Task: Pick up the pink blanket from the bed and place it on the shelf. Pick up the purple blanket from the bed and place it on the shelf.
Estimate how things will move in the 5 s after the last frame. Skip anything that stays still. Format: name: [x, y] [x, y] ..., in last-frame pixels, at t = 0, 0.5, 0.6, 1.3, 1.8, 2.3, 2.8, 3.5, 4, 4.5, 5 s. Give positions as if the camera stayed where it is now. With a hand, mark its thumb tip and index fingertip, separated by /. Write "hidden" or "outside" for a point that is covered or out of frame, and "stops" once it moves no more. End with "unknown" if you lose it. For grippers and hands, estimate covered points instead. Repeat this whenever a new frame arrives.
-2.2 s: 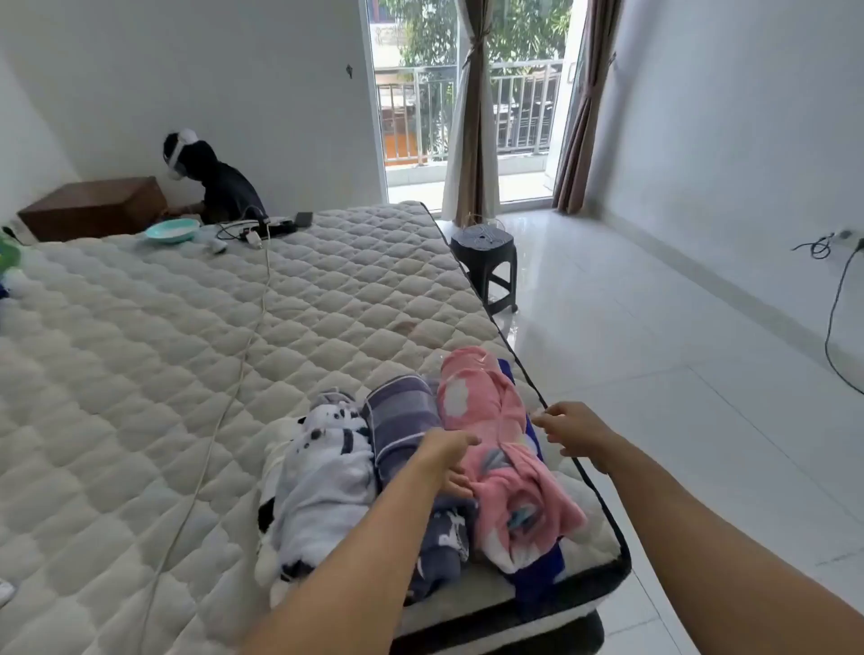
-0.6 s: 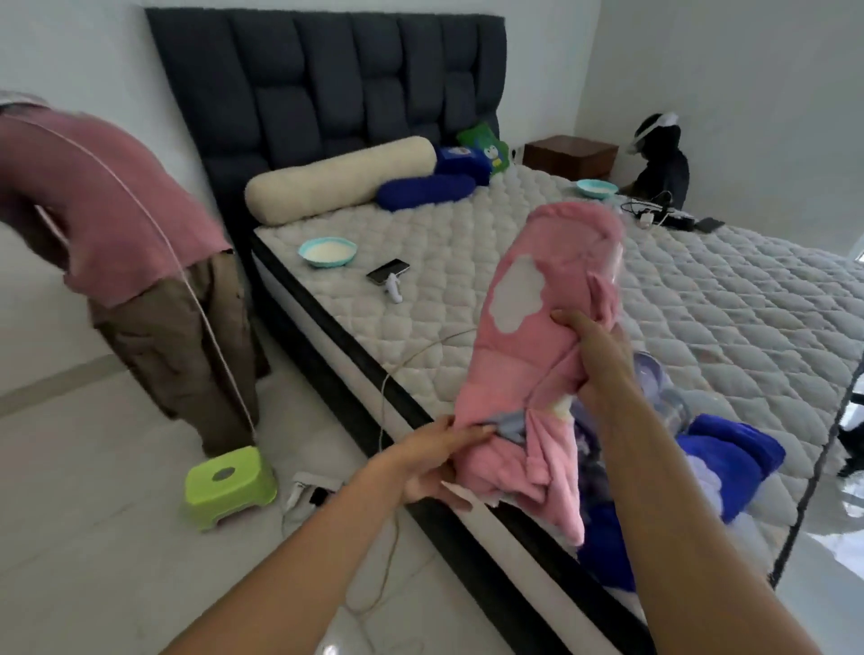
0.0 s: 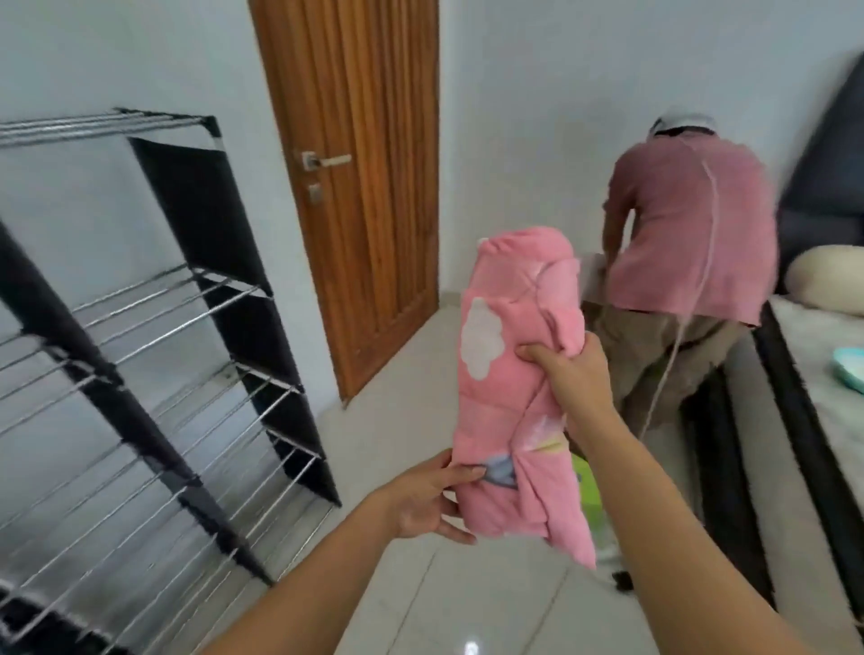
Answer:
pink rolled blanket: [520, 385] [287, 315] [265, 300] [190, 258] [201, 264] [208, 257] stops
left hand: [490, 477]/[486, 458] [302, 377]/[292, 383] [285, 353]/[271, 361] [209, 275]/[198, 277] [212, 267]/[204, 277] [290, 334]/[288, 332] [588, 455]/[590, 452] outside outside unknown
right hand: [517, 348]/[551, 334] [262, 276]/[289, 261] [235, 255]/[262, 244] [168, 237]/[196, 223] [191, 242]/[204, 226] [297, 277]/[308, 274] [656, 533]/[673, 540] outside unknown

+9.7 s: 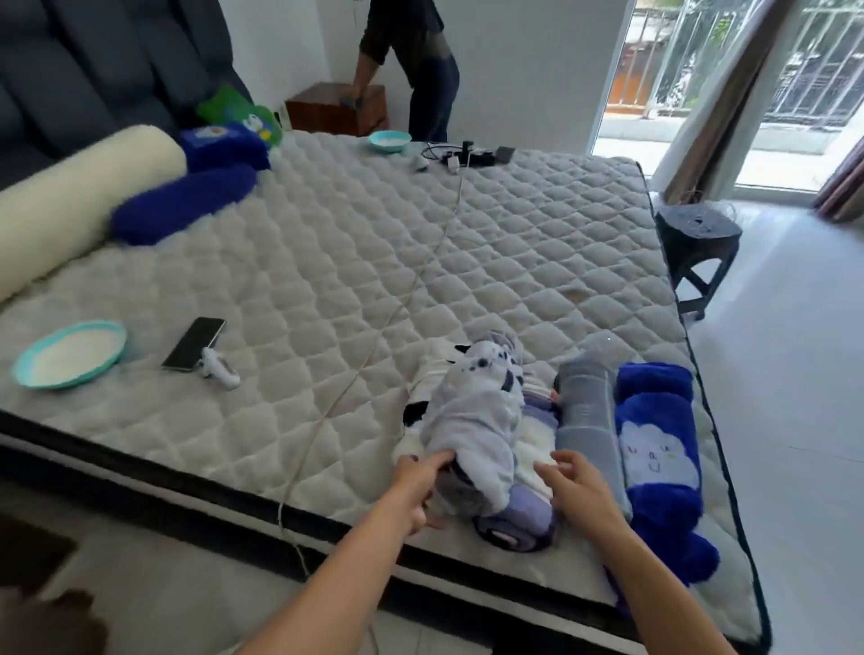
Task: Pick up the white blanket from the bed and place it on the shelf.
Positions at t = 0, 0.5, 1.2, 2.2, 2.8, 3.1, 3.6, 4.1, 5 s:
white panda-print rolled blanket: [479, 419] [489, 420] [306, 410] hidden hidden hidden hidden hidden hidden
left hand: [461, 445]/[439, 454] [488, 445]/[486, 426] [334, 494]/[298, 462] unknown
right hand: [533, 468]/[544, 459] [495, 385]/[498, 400] [325, 402]/[329, 382] unknown

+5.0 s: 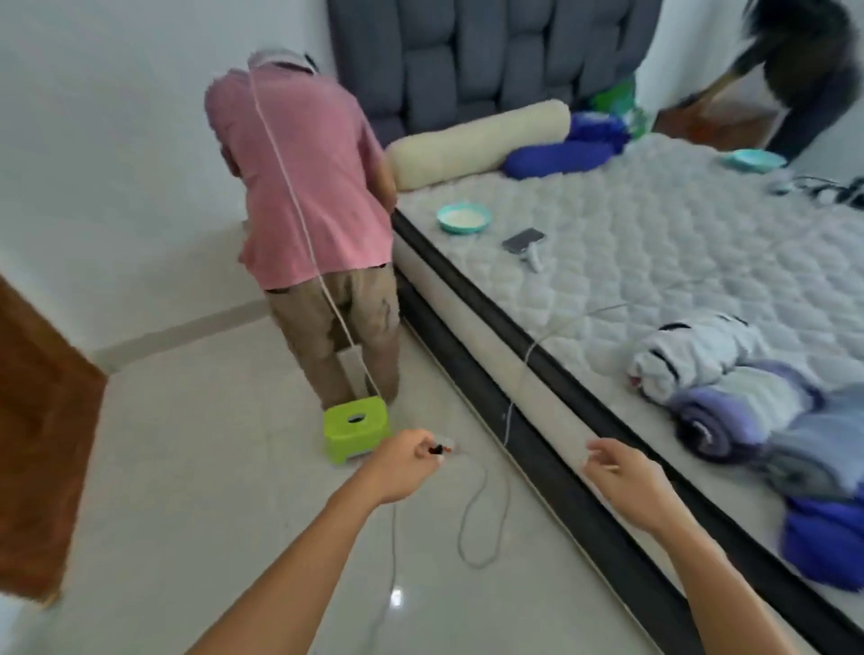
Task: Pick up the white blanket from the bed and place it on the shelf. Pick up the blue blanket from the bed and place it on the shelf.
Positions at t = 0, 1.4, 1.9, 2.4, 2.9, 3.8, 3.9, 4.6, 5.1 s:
blue rolled blanket with cloud face: [826, 537] outside outside [821, 432] outside hidden hidden hidden hidden
left hand: [439, 458]/[437, 456] outside/[816, 520] outside [702, 487]/[655, 465] outside unknown
right hand: [578, 463]/[580, 450] outside outside [756, 419]/[755, 404] [189, 642]/[179, 589] unknown

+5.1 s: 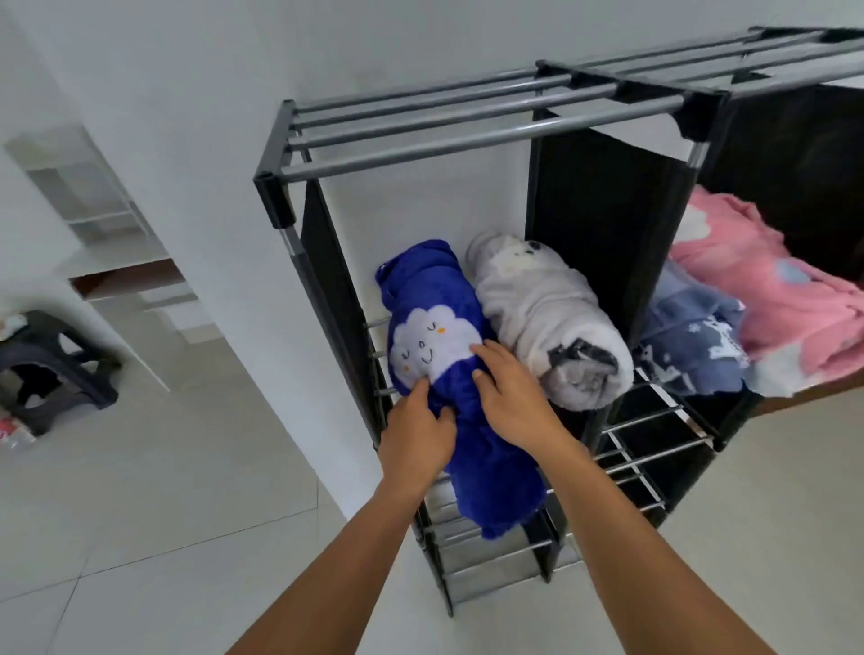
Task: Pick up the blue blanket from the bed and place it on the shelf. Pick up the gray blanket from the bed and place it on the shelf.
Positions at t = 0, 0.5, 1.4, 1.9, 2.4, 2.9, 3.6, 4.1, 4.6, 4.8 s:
gray checked rolled blanket: hidden hidden hidden hidden hidden hidden hidden outside outside [828, 548]
left hand: [447, 403]/[447, 386] [636, 584]/[548, 499] unknown
right hand: [478, 369]/[474, 342] outside unknown

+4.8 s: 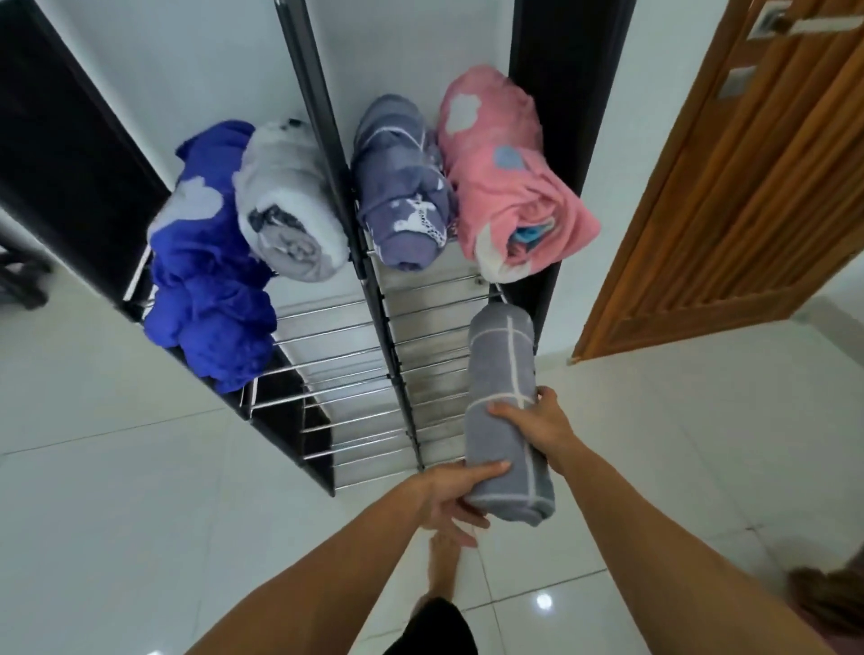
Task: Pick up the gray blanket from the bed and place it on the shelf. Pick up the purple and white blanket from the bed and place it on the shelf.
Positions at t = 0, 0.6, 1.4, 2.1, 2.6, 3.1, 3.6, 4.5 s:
gray checked rolled blanket: [506, 409] [483, 331] [491, 328] stops
left hand: [517, 466]/[497, 479] [494, 362]/[479, 342] [533, 453]/[531, 437] outside unknown
right hand: [483, 403]/[526, 387] [471, 315]/[493, 308] [606, 440]/[612, 430] unknown

